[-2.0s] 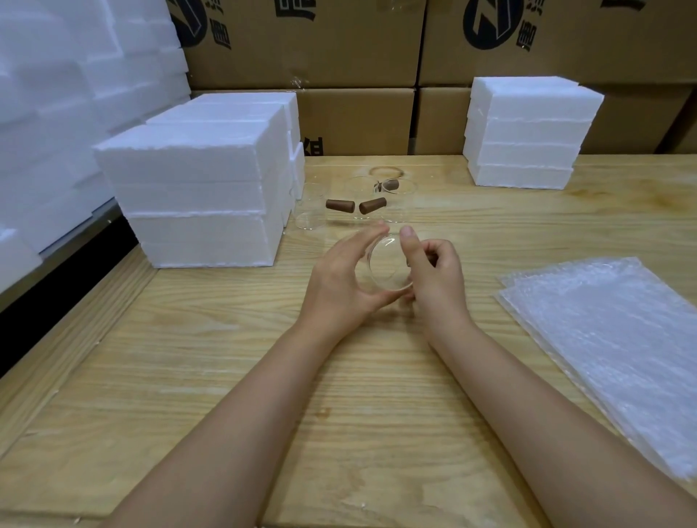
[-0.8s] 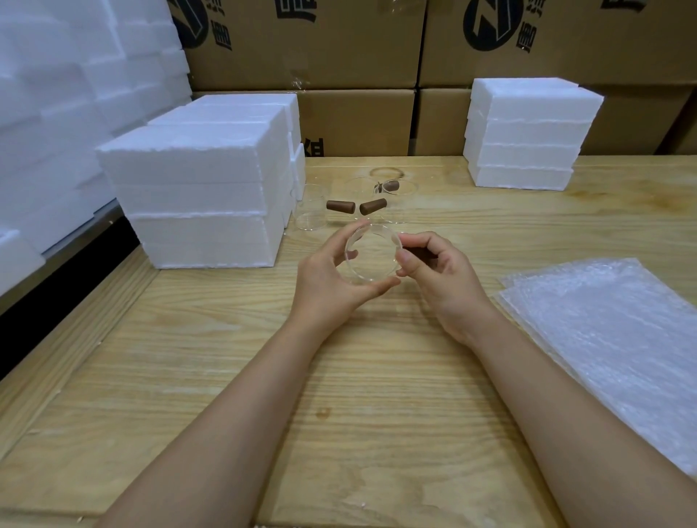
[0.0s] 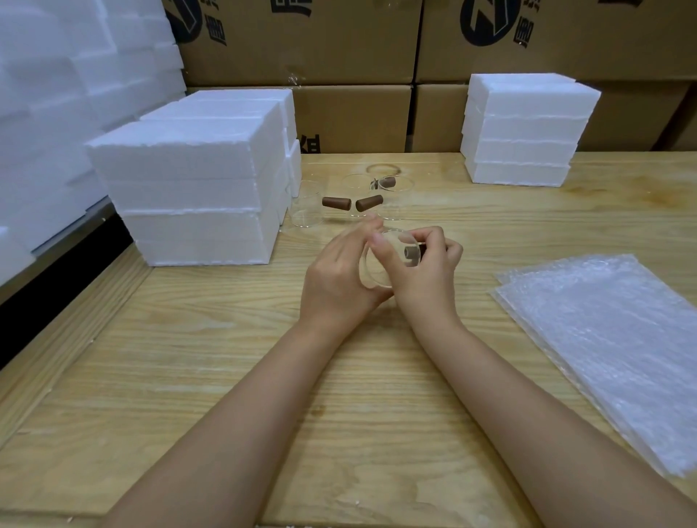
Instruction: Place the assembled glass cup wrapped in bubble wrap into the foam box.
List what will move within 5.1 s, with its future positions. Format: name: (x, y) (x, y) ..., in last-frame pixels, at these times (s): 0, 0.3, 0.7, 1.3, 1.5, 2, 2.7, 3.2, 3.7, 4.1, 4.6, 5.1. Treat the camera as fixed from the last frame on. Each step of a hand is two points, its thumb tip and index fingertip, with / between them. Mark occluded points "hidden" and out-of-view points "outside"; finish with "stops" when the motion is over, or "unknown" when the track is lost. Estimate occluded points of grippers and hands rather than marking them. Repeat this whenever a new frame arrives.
glass cup with wooden handle: (387, 258) (379, 252) (373, 251) (379, 249) (381, 249) (381, 238) (366, 232) (374, 219) (379, 219) (381, 218) (377, 217) (383, 219)
left hand: (394, 280)/(371, 227) (404, 278)/(372, 220) (396, 271)/(364, 213) (400, 275)/(373, 217) (405, 272)/(373, 218) (366, 228)/(347, 211) (360, 237)/(358, 216) (366, 230)/(367, 216) (377, 245)/(364, 212) (358, 230)/(357, 204) (379, 238)/(363, 208) (387, 249)/(365, 205)
right hand: (364, 241)/(400, 235) (401, 222)/(398, 246) (359, 264)/(386, 232) (399, 223)/(395, 247) (423, 223)/(398, 237) (423, 220)/(423, 213) (356, 253)/(390, 237) (389, 225)/(382, 233) (367, 244)/(405, 233) (384, 233)/(402, 225) (399, 228)/(402, 216) (388, 236)/(403, 219)

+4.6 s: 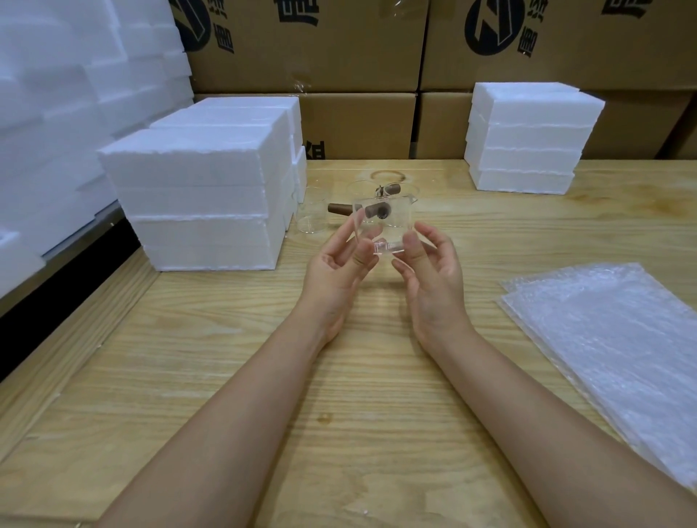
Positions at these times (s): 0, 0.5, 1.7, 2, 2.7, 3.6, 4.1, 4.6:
glass cup with wooden handle: (384, 224) (390, 227) (402, 226) (398, 227) (393, 236) (377, 242) (378, 249) (380, 248)
left hand: (387, 246)/(370, 215) (396, 257)/(372, 212) (393, 259)/(377, 231) (375, 246)/(371, 231) (393, 260)/(372, 226) (377, 242)/(384, 240) (383, 250)/(378, 235) (376, 243)/(378, 239)
right hand: (407, 236)/(409, 224) (396, 244)/(410, 227) (405, 235)/(416, 212) (418, 227)/(400, 215) (410, 228)/(409, 207) (397, 234)/(376, 239) (402, 231)/(410, 237) (403, 223)/(415, 240)

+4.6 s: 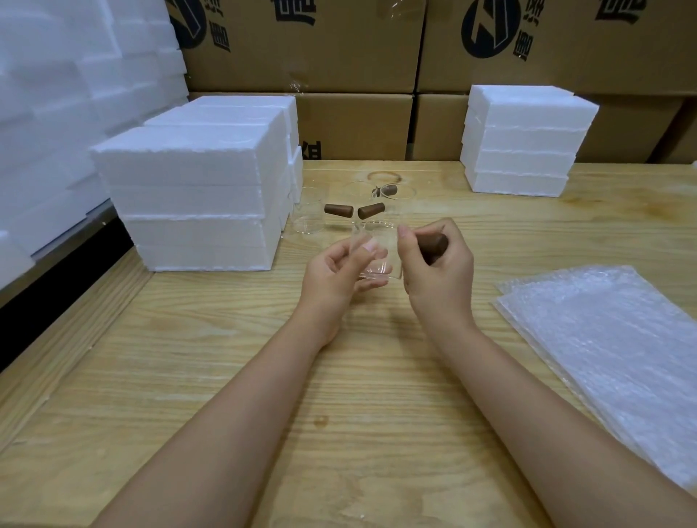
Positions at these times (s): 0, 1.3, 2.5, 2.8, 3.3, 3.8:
left hand: (373, 245)/(375, 240) (349, 233)/(380, 243) (398, 274)/(365, 219) (408, 285)/(380, 227) (399, 288)/(375, 231) (395, 285)/(370, 227)
right hand: (400, 225)/(412, 242) (352, 268)/(352, 241) (447, 236)/(422, 244) (436, 248)/(422, 252) (425, 253)/(418, 255) (425, 240)/(424, 243)

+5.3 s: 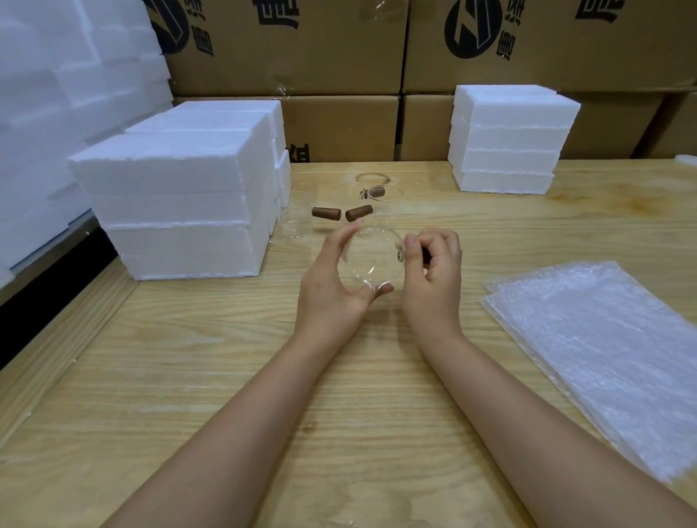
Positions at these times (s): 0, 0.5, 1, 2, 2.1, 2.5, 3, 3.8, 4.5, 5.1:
glass cup with wooden handle: (374, 258) (365, 264) (364, 269) (339, 260) (339, 260) (339, 260) (339, 260) (339, 260) (341, 259) (355, 190)
bubble wrap bag: (601, 347) (601, 347) (601, 347) (555, 299) (546, 267) (464, 273) (448, 288) (429, 266) (428, 303) (416, 275)
left hand: (394, 286)/(364, 224) (386, 281)/(352, 242) (384, 290)/(348, 247) (343, 246)/(318, 214) (346, 247)/(335, 222) (387, 277)/(388, 270) (412, 303)/(412, 303) (392, 263)/(371, 228) (395, 282)/(397, 278) (360, 253)/(361, 251)
right hand: (407, 234)/(401, 249) (400, 248)/(401, 246) (396, 255)/(399, 253) (579, 237)/(575, 242) (549, 220)/(544, 215) (449, 280)/(440, 282) (414, 272)/(439, 292) (468, 237)/(457, 240) (369, 253)/(370, 238) (390, 188)/(390, 197)

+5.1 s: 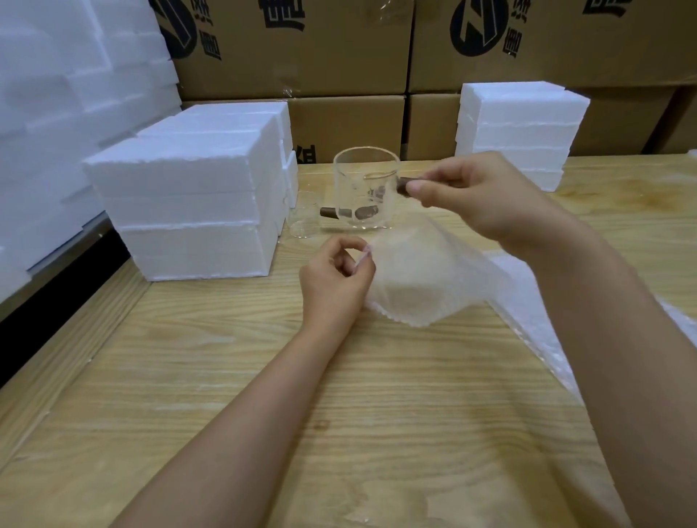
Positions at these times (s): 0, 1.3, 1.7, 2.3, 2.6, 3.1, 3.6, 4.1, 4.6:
glass cup with wooden handle: (366, 187) (387, 242) (378, 247) (362, 245) (360, 250) (359, 247) (360, 246) (391, 266) (371, 262)
bubble wrap bag: (427, 272) (396, 258) (413, 237) (381, 255) (379, 257) (394, 235) (389, 229) (409, 224) (390, 221)
left hand: (369, 252)/(371, 249) (335, 214)/(351, 220) (378, 252)/(378, 225) (367, 229)/(378, 218) (362, 228)/(376, 223) (340, 223)/(373, 216) (365, 233)/(373, 223) (364, 248)/(376, 247) (342, 227)/(349, 241)
right hand: (400, 185)/(400, 194) (440, 244)/(421, 243) (432, 228)/(442, 238) (394, 269)/(379, 263) (376, 280)/(376, 294) (460, 192)/(457, 164) (421, 212)/(406, 219) (430, 193)/(423, 208) (423, 230)/(410, 240)

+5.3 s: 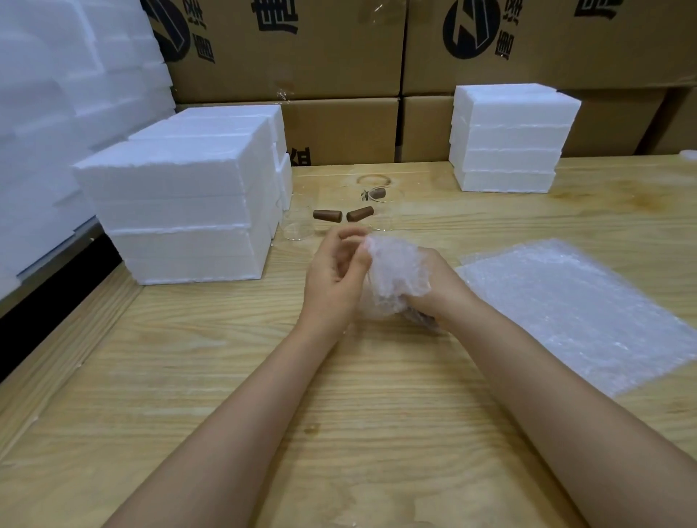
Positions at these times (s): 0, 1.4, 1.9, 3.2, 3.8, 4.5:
glass cup with wooden handle: (383, 283) (371, 277) (369, 273) (330, 263) stops
bubble wrap bag: (391, 279) (375, 274) (373, 275) (335, 261) (328, 259) (328, 259)
left hand: (375, 240)/(372, 229) (356, 274)/(372, 242) (349, 282)/(366, 235) (356, 281)/(307, 232) (445, 209)/(431, 182) (465, 160)/(466, 116)
right hand: (389, 270)/(390, 281) (377, 288)/(367, 269) (371, 262)/(366, 261) (379, 287)/(380, 272) (499, 192)/(493, 184) (556, 140)/(576, 114)

